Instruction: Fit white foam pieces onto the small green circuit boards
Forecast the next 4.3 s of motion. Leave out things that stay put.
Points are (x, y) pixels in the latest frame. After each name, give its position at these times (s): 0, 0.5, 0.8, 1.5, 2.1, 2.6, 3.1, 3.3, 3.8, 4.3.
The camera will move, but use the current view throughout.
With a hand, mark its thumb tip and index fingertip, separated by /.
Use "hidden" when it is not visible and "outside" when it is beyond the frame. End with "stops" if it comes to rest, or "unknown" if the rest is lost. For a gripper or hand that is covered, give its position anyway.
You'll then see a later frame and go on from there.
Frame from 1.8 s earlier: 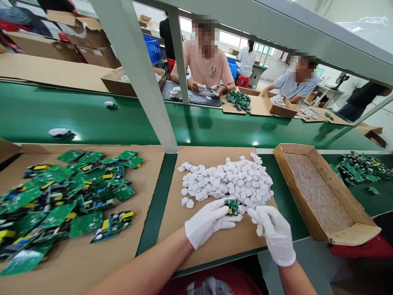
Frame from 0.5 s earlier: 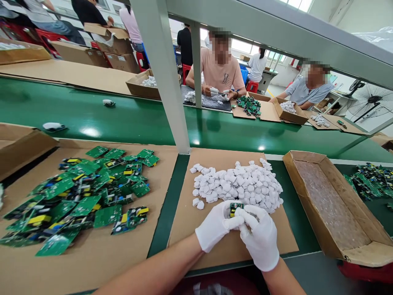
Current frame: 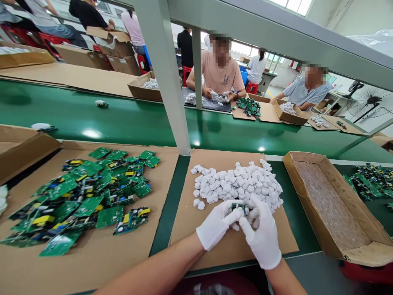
left hand: (244, 210)/(248, 207) (243, 211)/(244, 220) (242, 210)/(249, 214) (244, 215)/(248, 221) (241, 214)/(248, 209) (241, 220)/(246, 209) (246, 216)/(253, 211) (245, 215)/(250, 212) (245, 215)/(254, 212) (246, 218)/(252, 209)
right hand: (245, 216)/(252, 197) (239, 219)/(241, 199) (240, 217)/(242, 198) (241, 215)/(234, 204) (245, 215)/(242, 196) (242, 216)/(237, 201) (240, 213)/(234, 205) stops

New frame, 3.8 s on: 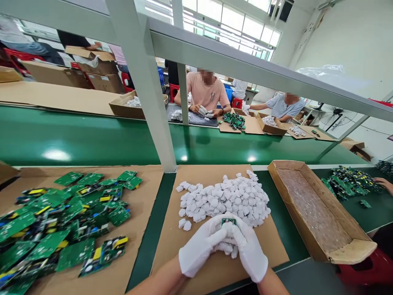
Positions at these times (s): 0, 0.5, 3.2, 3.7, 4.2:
small green circuit board: (229, 223) (228, 227) (66, 179) stops
left hand: (231, 229)/(241, 225) (232, 232)/(239, 222) (113, 217)/(123, 208) (158, 206)/(147, 207) (243, 239)/(237, 243)

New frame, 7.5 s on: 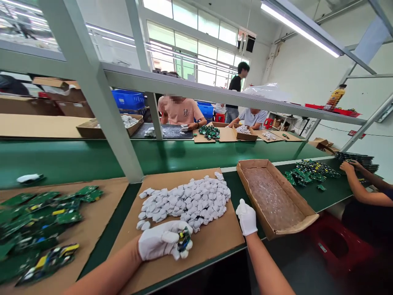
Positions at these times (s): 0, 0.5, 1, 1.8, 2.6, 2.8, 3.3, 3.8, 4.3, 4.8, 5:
small green circuit board: (184, 239) (183, 241) (182, 240) (194, 245) (194, 240) (191, 232) (189, 212) (190, 214) (190, 215) (188, 213) (186, 213)
white foam piece: hidden hidden hidden hidden hidden hidden (206, 209) (196, 216) (197, 215) hidden hidden
left hand: (176, 241)/(187, 236) (177, 239)/(186, 235) (181, 238)/(188, 239) (193, 244)/(200, 248) (193, 240)/(199, 245) (188, 234)/(196, 233) (187, 213)/(197, 208) (191, 215)/(200, 206) (190, 216)/(200, 209) (191, 216)/(200, 213) (191, 215)/(199, 214)
right hand: (240, 202)/(236, 216) (240, 202)/(239, 217) (241, 201)/(238, 214) (220, 248)/(226, 220) (227, 237)/(229, 219) (233, 222)/(233, 212) (208, 212)/(210, 203) (201, 221)/(196, 213) (198, 221)/(195, 215) (193, 221)/(189, 216) (188, 227)/(186, 215)

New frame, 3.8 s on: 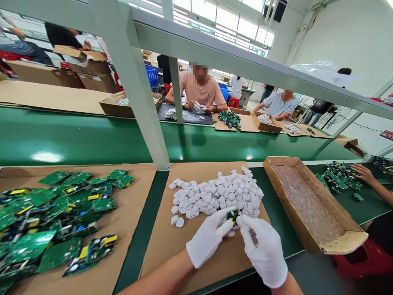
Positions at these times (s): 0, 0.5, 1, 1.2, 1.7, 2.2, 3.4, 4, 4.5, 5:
left hand: (238, 220)/(241, 207) (238, 222)/(242, 211) (239, 222)/(243, 216) (240, 223)/(243, 218) (234, 217)/(244, 218) (234, 215)/(242, 219) (236, 219)/(245, 224) (241, 221)/(245, 222) (239, 222)/(245, 225) (238, 221)/(244, 221)
right hand: (246, 227)/(241, 218) (241, 224)/(236, 217) (236, 224)/(233, 219) (231, 231)/(230, 218) (231, 224)/(232, 205) (235, 226)/(232, 214) (235, 226)/(234, 207) (238, 222)/(236, 206) (233, 228)/(235, 205) (238, 220)/(234, 205)

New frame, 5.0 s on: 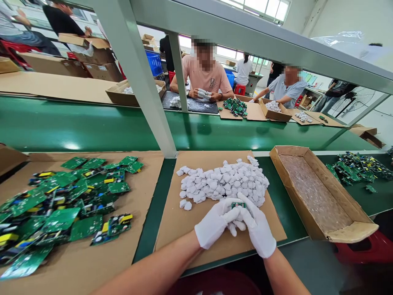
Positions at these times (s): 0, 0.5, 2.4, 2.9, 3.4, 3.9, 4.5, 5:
small green circuit board: (238, 206) (238, 208) (184, 143) stops
small green circuit board: (120, 224) (120, 224) (120, 224) (114, 223) (229, 197) (227, 201) (238, 215) (240, 222)
left hand: (243, 208)/(249, 208) (248, 211)/(250, 213) (160, 178)/(169, 173) (119, 235)/(131, 210) (228, 206)/(234, 197) (234, 206)/(237, 194) (240, 206)/(242, 212) (241, 211)/(243, 219)

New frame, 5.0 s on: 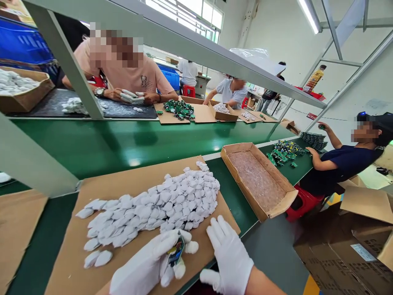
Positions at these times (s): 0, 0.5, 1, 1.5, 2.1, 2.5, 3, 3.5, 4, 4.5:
small green circuit board: (176, 249) (182, 235) (182, 232) (180, 227) (180, 228) (179, 228) (176, 224) stops
white foam piece: hidden hidden hidden (198, 231) (192, 226) (190, 226) hidden hidden hidden hidden
left hand: (182, 232)/(188, 239) (182, 226)/(195, 221) (182, 226)/(195, 223) (183, 228)/(193, 221) (187, 234)/(195, 214) (184, 236)/(194, 219) (181, 225)/(191, 220) (182, 227)/(189, 225) (179, 224)/(188, 228) (176, 226)/(189, 226)
right hand: (209, 260)/(212, 220) (216, 248)/(215, 217) (219, 232)/(217, 211) (202, 230)/(204, 224) (195, 229)/(197, 223) (193, 230)/(194, 226) (190, 226)/(183, 222) (183, 231)/(178, 227) (173, 234)/(178, 208) (177, 232)/(177, 212)

